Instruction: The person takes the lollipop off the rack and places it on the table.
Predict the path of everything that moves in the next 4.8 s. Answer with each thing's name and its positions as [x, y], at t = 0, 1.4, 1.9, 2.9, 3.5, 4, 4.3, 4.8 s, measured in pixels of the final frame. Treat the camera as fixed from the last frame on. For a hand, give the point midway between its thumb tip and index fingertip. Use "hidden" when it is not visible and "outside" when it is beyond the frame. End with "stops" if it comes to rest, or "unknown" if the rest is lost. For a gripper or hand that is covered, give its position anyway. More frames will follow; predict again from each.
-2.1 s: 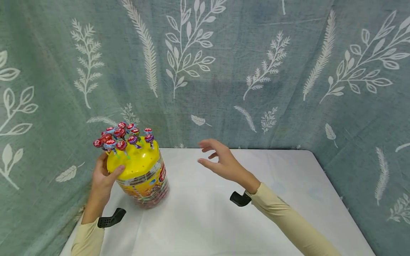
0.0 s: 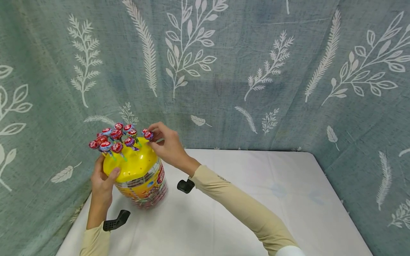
purple lollipop: [149, 136] [177, 148] [185, 157] [188, 171] stops
right hand: [141, 137] [169, 149] [176, 158] [182, 171] [183, 168] [181, 157] [175, 150] [167, 141]

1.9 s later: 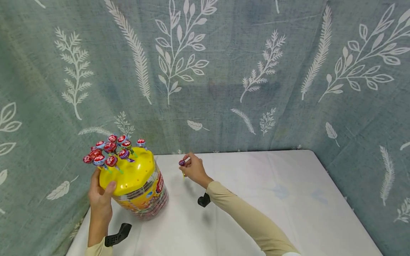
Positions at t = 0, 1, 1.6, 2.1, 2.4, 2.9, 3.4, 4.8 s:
purple lollipop: [182, 164] [187, 177] stops
right hand: [174, 164] [181, 177] [182, 174] [179, 163] [172, 157] [163, 148] [152, 144] [134, 143]

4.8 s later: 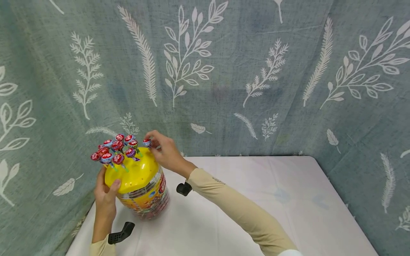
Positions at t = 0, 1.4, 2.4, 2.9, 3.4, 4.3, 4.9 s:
blue lollipop: [147, 143] [169, 139] [185, 154] [190, 162] [195, 168] [202, 176] [203, 179]
right hand: [141, 143] [161, 140] [177, 154] [182, 162] [187, 169] [194, 177] [196, 179]

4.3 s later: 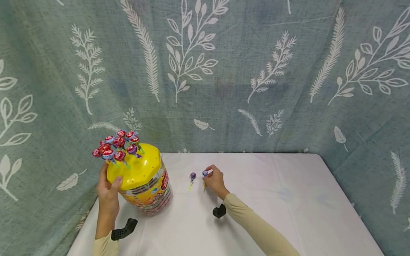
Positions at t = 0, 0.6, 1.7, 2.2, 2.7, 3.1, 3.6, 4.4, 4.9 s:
right hand: [197, 174] [199, 176] [198, 160] [191, 154] [181, 150] [172, 148] [157, 147] [128, 155] [127, 154]

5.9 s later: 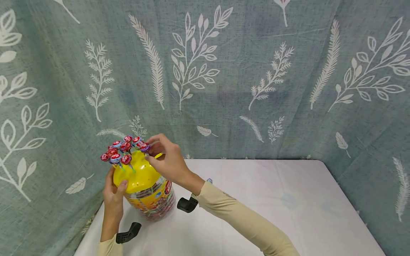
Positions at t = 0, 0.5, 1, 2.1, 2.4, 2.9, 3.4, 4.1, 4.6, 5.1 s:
purple lollipop: [145, 149] [160, 151] [175, 152] [205, 161] [210, 165] [218, 173] [222, 179] [220, 181] stops
right hand: [140, 150] [155, 153] [169, 154] [197, 164] [203, 168] [211, 176] [216, 181] [215, 183] [215, 176] [208, 167]

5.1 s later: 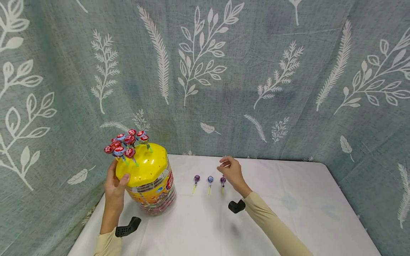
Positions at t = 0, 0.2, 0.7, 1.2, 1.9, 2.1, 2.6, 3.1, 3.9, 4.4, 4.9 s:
green and red lollipop: [144, 139] [144, 139] [144, 139] [144, 139] [144, 139] [144, 139] [144, 140] [147, 140] [160, 134] [177, 135] [195, 141]
right hand: [211, 165] [207, 162] [194, 156] [181, 147] [157, 141] [151, 140] [139, 141] [141, 140] [154, 135] [171, 137] [189, 142]

